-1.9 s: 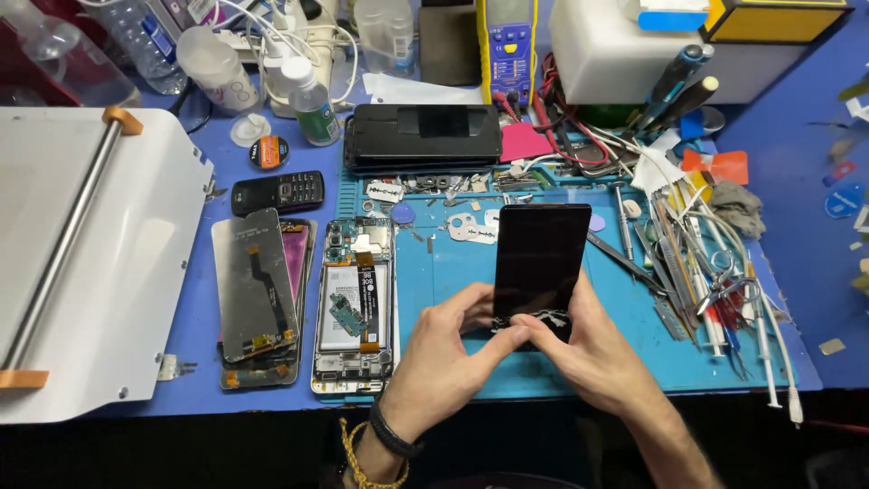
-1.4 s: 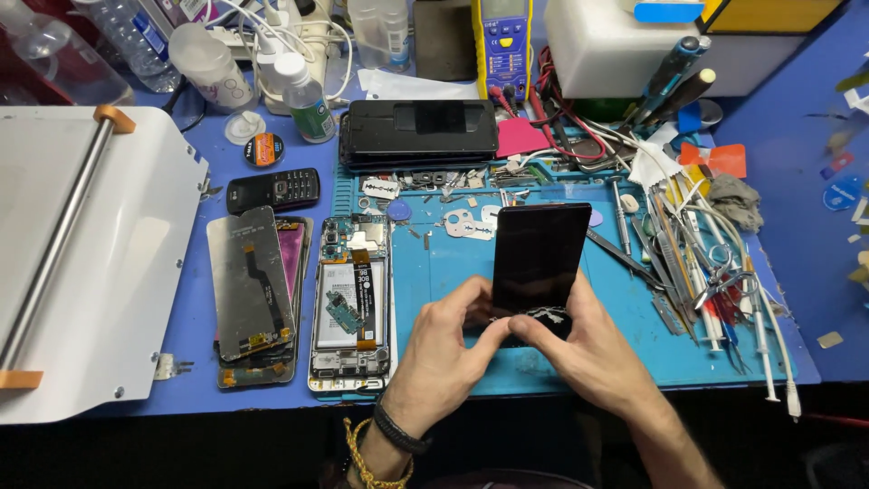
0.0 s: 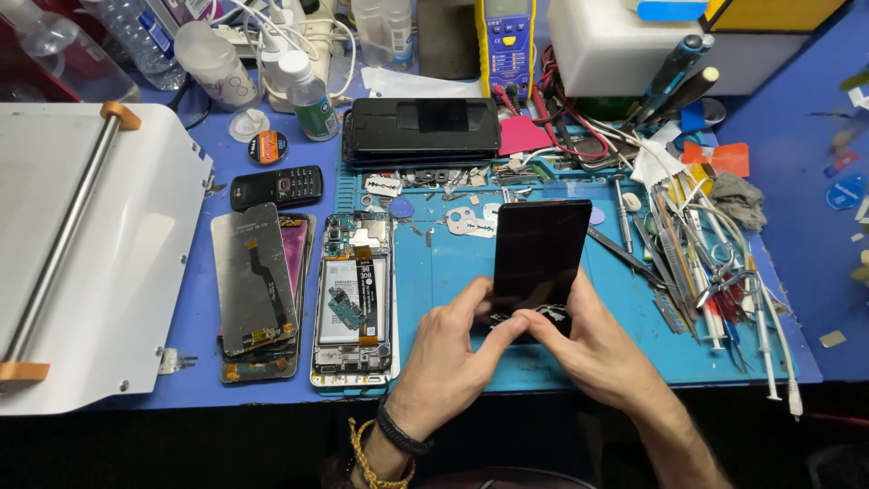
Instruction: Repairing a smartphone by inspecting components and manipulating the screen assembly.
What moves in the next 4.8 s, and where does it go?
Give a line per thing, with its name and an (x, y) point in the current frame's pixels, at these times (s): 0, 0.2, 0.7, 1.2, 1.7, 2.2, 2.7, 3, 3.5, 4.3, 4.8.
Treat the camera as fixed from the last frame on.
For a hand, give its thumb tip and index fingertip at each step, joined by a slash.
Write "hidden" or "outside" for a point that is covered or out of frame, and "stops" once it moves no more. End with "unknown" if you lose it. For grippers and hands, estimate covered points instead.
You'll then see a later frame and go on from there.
left hand: (519, 324)/(507, 300) (514, 310)/(509, 302) (515, 326)/(506, 313) (524, 326)/(520, 309) (518, 328)/(515, 297) (530, 332)/(521, 296) (520, 319)/(520, 283) (522, 325)/(519, 289) (527, 336)/(520, 294) stops
right hand: (525, 321)/(526, 266) (525, 329)/(523, 267) (529, 315)/(528, 289) (533, 337)/(526, 278) (533, 322)/(526, 292) (537, 331)/(529, 272) (534, 338)/(535, 258) (540, 312)/(543, 294) (544, 322)/(545, 273) (543, 314)/(540, 292) (545, 335)/(535, 292)

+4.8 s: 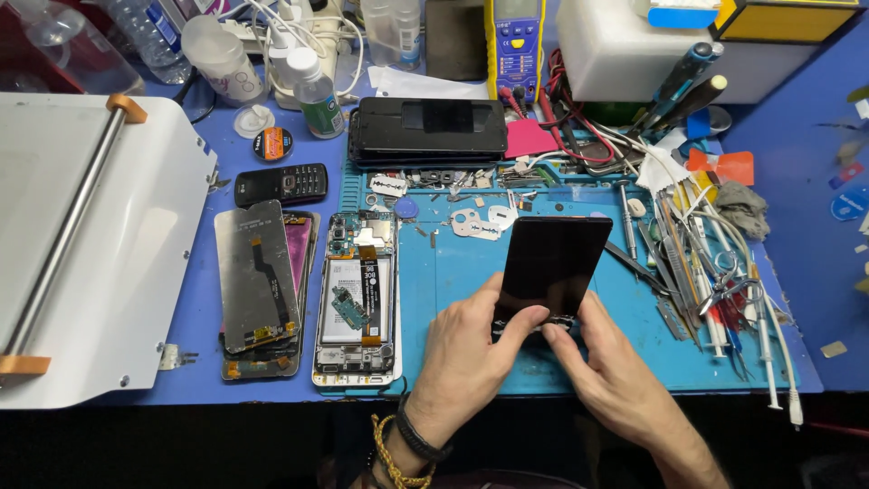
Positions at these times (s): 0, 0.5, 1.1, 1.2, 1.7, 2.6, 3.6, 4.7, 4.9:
left hand: (536, 312)/(523, 299) (533, 330)/(523, 288) (538, 315)/(522, 294) (535, 317)/(520, 291) (534, 326)/(523, 290) (535, 325)/(525, 300) (535, 327)/(524, 297) (520, 322)/(518, 306) (521, 322)/(512, 306)
right hand: (550, 336)/(541, 293) (551, 314)/(547, 298) (550, 331)/(538, 297) (551, 332)/(545, 287) (556, 316)/(556, 309) (563, 311)/(565, 322) (557, 317)/(566, 325) (550, 330)/(542, 311) (552, 336)/(540, 311)

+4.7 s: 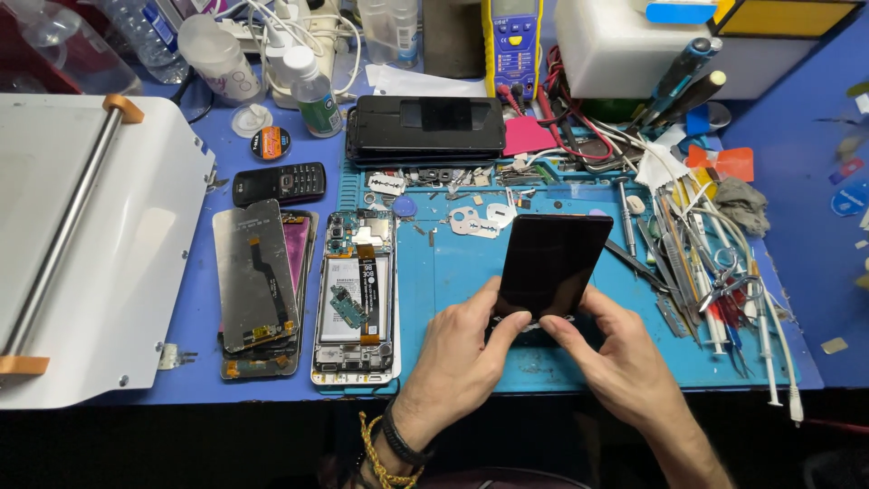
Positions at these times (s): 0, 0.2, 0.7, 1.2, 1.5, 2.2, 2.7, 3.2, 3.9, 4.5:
left hand: (518, 320)/(516, 304) (519, 320)/(510, 303) (520, 320)/(514, 293) (521, 322)/(513, 299) (526, 327)/(508, 287) (530, 324)/(528, 298) (529, 326)/(523, 310) (527, 329)/(522, 305) (524, 331)/(521, 308) (524, 326)/(519, 312)
right hand: (548, 327)/(540, 309) (550, 333)/(539, 309) (548, 324)/(542, 309) (554, 338)/(543, 304) (554, 326)/(554, 317) (583, 323)/(582, 309) (568, 337)/(568, 322) (560, 327)/(570, 321) (570, 346)/(570, 315) (569, 337)/(572, 331)

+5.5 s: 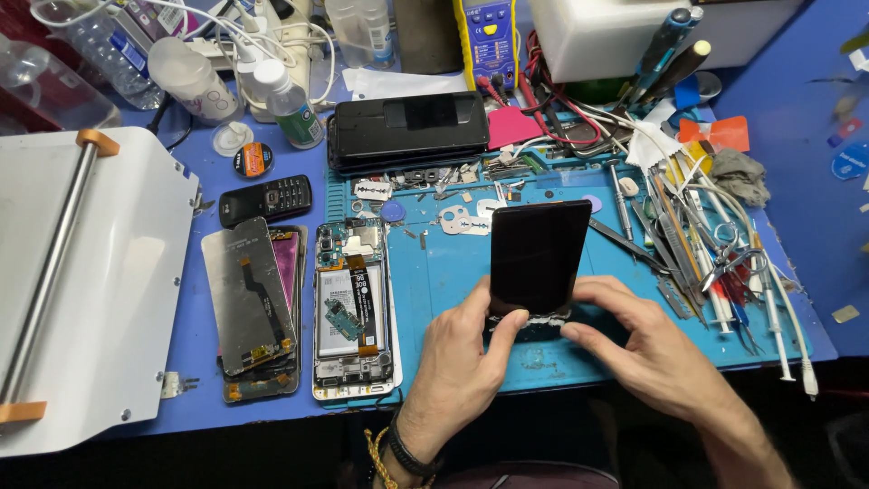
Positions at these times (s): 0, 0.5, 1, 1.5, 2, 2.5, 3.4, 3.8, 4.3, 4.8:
right hand: (569, 337)/(555, 305) (560, 327)/(559, 313) (575, 345)/(557, 297) (565, 319)/(565, 303) (576, 321)/(571, 293) (571, 337)/(568, 310) (590, 346)/(585, 329) (560, 317)/(568, 313) (566, 339)/(563, 316) (555, 331)/(561, 318)

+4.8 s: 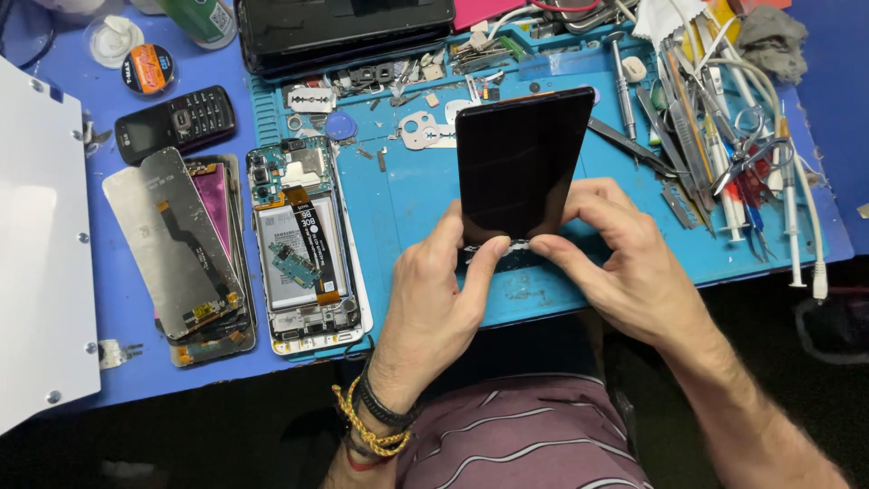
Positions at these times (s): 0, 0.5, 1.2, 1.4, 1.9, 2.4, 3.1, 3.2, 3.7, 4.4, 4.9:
black smartphone with peeling screen film: (517, 174) (519, 173) (515, 170) (513, 170) (501, 187) (509, 190) (509, 183) (509, 182) (511, 186) stops
left hand: (497, 250)/(490, 219) (498, 249)/(490, 215) (498, 246)/(489, 214) (497, 248)/(491, 203) (512, 234)/(493, 220) (502, 259)/(490, 215) (508, 241)/(488, 214) (508, 242)/(488, 212) (513, 272)/(492, 215) (503, 255)/(490, 218) (514, 238)/(492, 218)
right hand: (539, 250)/(546, 234) (543, 239)/(540, 230) (542, 270)/(534, 222) (538, 235)/(546, 223) (526, 258)/(529, 232) (542, 233)/(535, 222) (521, 253)/(528, 223) (524, 257)/(527, 228) (519, 249)/(529, 229) (530, 239)/(541, 230) (530, 256)/(531, 229)

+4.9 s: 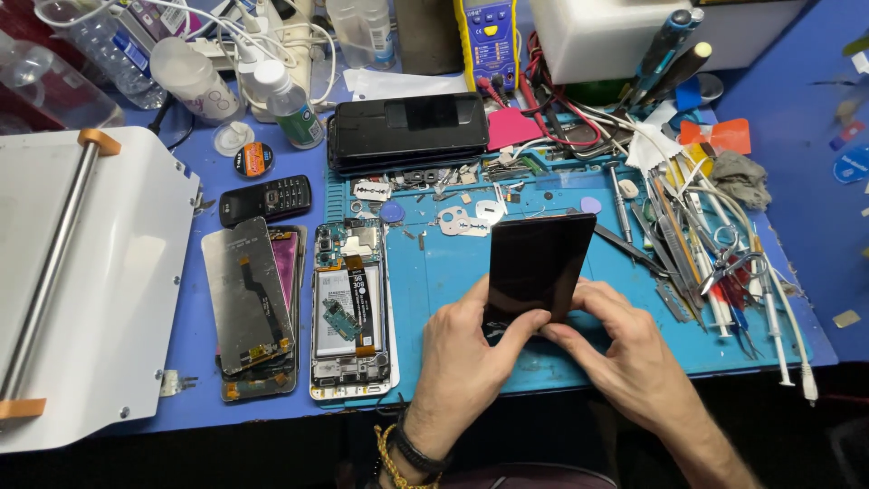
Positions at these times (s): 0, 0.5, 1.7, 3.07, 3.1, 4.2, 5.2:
left hand: (538, 317)/(519, 298) (533, 332)/(516, 296) (529, 320)/(521, 298) (525, 326)/(519, 301) (524, 327)/(519, 300) (519, 330)/(518, 311) (517, 330)/(508, 312)
right hand: (550, 336)/(552, 313) (551, 329)/(558, 319) (550, 339)/(558, 320) (538, 341)/(551, 293) (538, 342)/(551, 295) (534, 347)/(548, 294) (533, 354)/(545, 293)

